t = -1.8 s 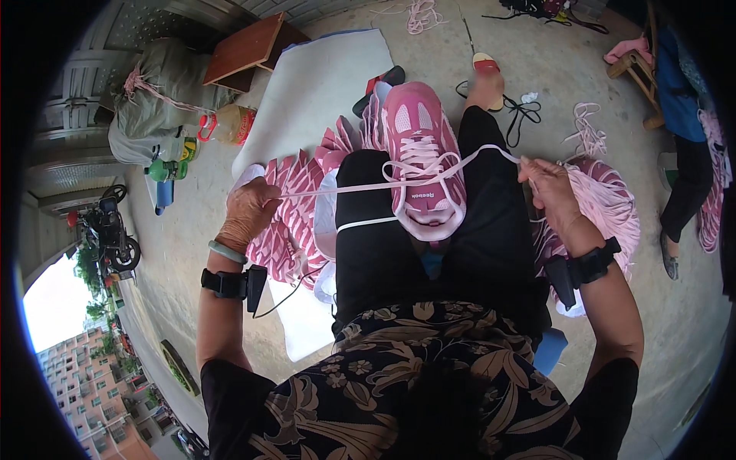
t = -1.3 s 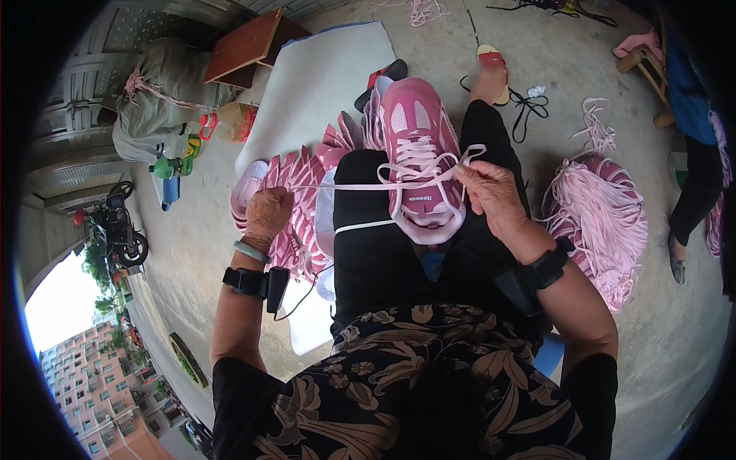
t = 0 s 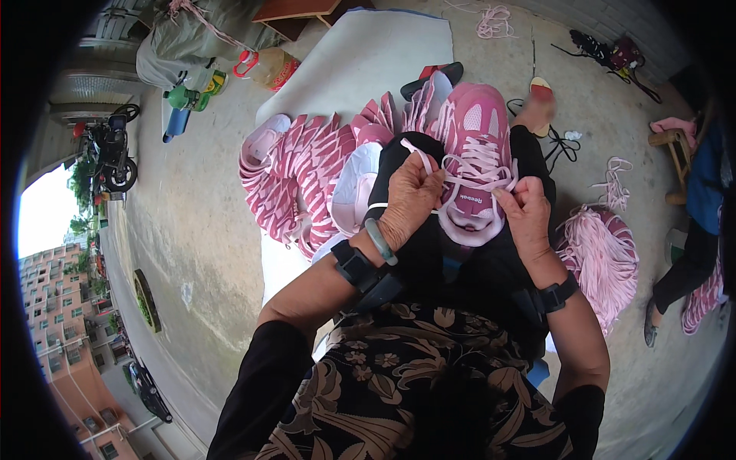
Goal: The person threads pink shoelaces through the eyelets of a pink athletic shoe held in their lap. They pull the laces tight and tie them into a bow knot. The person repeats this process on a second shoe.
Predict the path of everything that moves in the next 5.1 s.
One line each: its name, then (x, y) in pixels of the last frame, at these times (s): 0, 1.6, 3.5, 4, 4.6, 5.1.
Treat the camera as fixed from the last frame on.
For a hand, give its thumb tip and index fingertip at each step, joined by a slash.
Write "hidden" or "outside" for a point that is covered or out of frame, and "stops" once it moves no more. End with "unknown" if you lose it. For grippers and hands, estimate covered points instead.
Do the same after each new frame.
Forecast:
pink shoelace: (476, 176) (478, 181) (498, 182) (487, 162) (494, 166) hidden
pink athletic shoe upper: (355, 187) (355, 187) (367, 194) (385, 109) (436, 157) (468, 149)
left hand: (442, 174)/(438, 173) (440, 168)/(443, 181) (339, 200)/(334, 201) (307, 110)/(302, 115) (428, 241)/(399, 179) (484, 230)/(507, 210)
right hand: (496, 189)/(514, 188) (533, 267)/(529, 265) (519, 221)/(522, 197) (505, 199)/(514, 177) (491, 185)/(492, 186) (503, 192)/(516, 170)

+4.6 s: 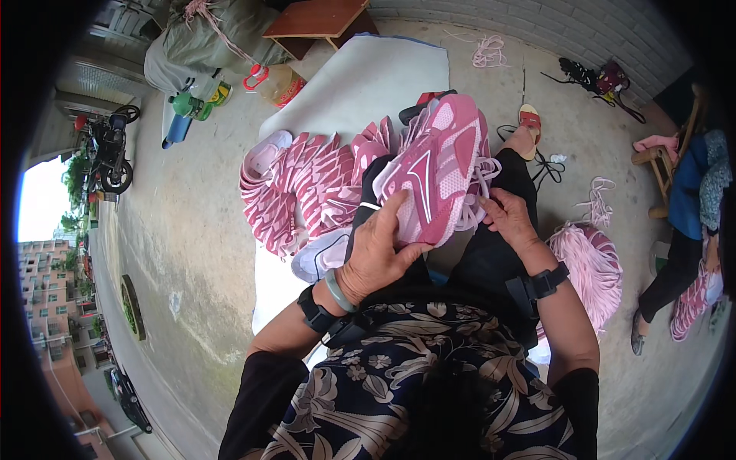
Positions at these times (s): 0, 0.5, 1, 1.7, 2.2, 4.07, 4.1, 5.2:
pink athletic shoe upper: (435, 172) (462, 169) (468, 167) (472, 178) stops
pink shoelace: hidden hidden hidden hidden (565, 254) (492, 198) (492, 198) (465, 189)
left hand: (426, 247)/(402, 190) (475, 242)/(495, 223) (474, 256)/(482, 246) (432, 173)/(432, 172) (435, 176)/(432, 176) (472, 205)/(468, 201) (473, 205)/(468, 200) (469, 182)/(456, 167)
right hand: (481, 201)/(481, 202) (492, 205)/(504, 187) (538, 219)/(538, 213) (556, 248)/(560, 242) (560, 256)/(562, 256) (518, 189)/(522, 189) (519, 187)/(522, 186) (489, 179)/(489, 179)

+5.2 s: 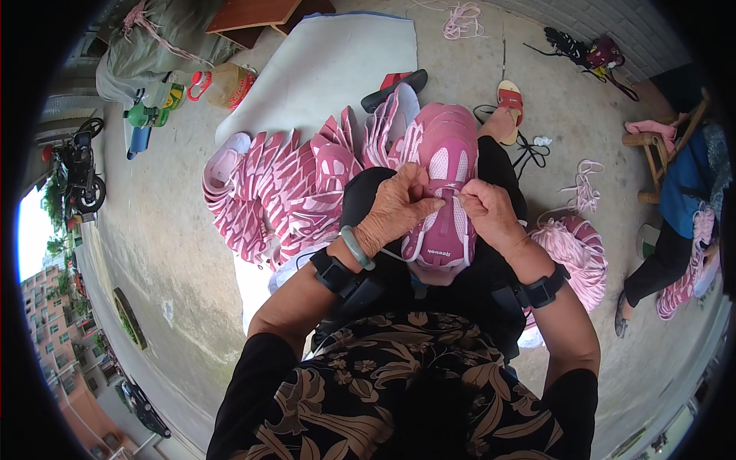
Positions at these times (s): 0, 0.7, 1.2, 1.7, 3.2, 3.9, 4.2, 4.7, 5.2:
pink shoelace: (435, 213) (448, 185) (438, 187) (452, 187) (449, 170) (441, 188) (447, 179) stops
left hand: (439, 204)/(423, 189) (441, 198)/(443, 182) (372, 177)/(364, 179) (411, 202)/(421, 184) (68, 103)/(70, 111) (451, 216)/(452, 205) (448, 219)/(450, 190) stops
right hand: (462, 199)/(463, 199) (455, 191)/(459, 192) (478, 201)/(477, 189) (516, 217)/(515, 205) unknown

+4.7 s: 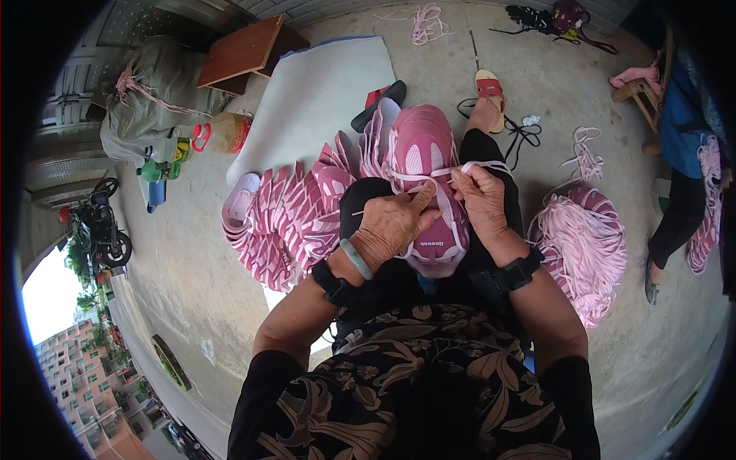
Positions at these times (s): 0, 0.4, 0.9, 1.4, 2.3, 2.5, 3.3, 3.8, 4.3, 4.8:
pink shoelace: (425, 176) (425, 177) (426, 178) (423, 178) (417, 189) (420, 187) (416, 169) stops
left hand: (435, 217)/(429, 185) (437, 218)/(432, 185) (437, 218)/(431, 186) (406, 203)/(406, 195) (363, 199)/(386, 205) (408, 220)/(424, 233) (407, 190)/(411, 192) (414, 171)/(415, 175) (419, 179)/(412, 174) (424, 207)/(409, 171)
right hand: (453, 173)/(452, 178) (450, 171)/(456, 176) (448, 172)/(452, 173) (446, 174)/(461, 175) (419, 235)/(419, 245) (418, 239)/(423, 254) (438, 197)/(429, 172) (438, 198)/(428, 172) (437, 197)/(427, 171) (437, 180)/(426, 170)

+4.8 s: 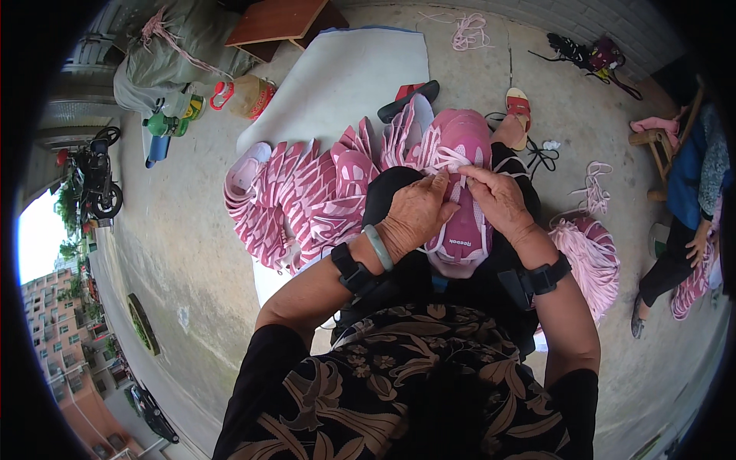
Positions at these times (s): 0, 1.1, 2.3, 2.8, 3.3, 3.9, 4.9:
pink athletic shoe upper: (461, 193) (456, 205) (456, 204) (452, 205) (452, 213) (453, 200) (454, 198)
pink shoelace: (455, 164) (456, 169) (460, 174) (466, 205) (463, 193) (457, 187) (458, 187)
left hand: (454, 207)/(446, 169) (437, 190)/(454, 180) (444, 192)/(443, 168) (438, 183)/(446, 166) (485, 153)/(509, 137) (438, 195)/(433, 183) (436, 183)/(431, 172)
right hand: (471, 184)/(461, 171) (459, 191)/(459, 172) (562, 306)/(567, 310) (593, 256)/(587, 269) (660, 312)/(660, 306) (506, 220)/(505, 215) (519, 263)/(518, 260)

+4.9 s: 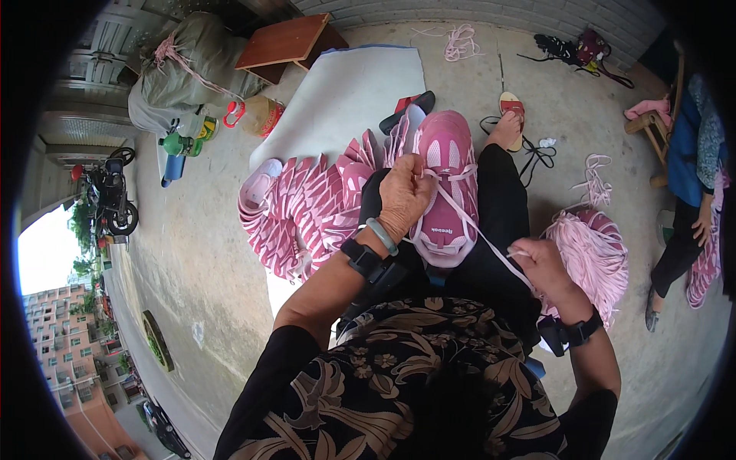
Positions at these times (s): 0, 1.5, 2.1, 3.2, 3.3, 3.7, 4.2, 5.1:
pink shoelace: (449, 179) (465, 180) (476, 202) (439, 200) (442, 197) (464, 179) (454, 181) (470, 184)
left hand: (428, 178)/(423, 168) (456, 180)/(449, 132) (466, 187)/(464, 180) (106, 165)/(108, 145) (128, 139)/(133, 133) (439, 175)/(443, 170) (459, 190)/(454, 171) (464, 191)/(460, 156)
right hand: (515, 249)/(514, 246) (476, 187)/(475, 172) (474, 186)/(477, 168) (549, 190)/(536, 196) (548, 193)/(536, 196) (492, 182)/(483, 176) (473, 189)/(464, 181) (517, 163)/(496, 163)

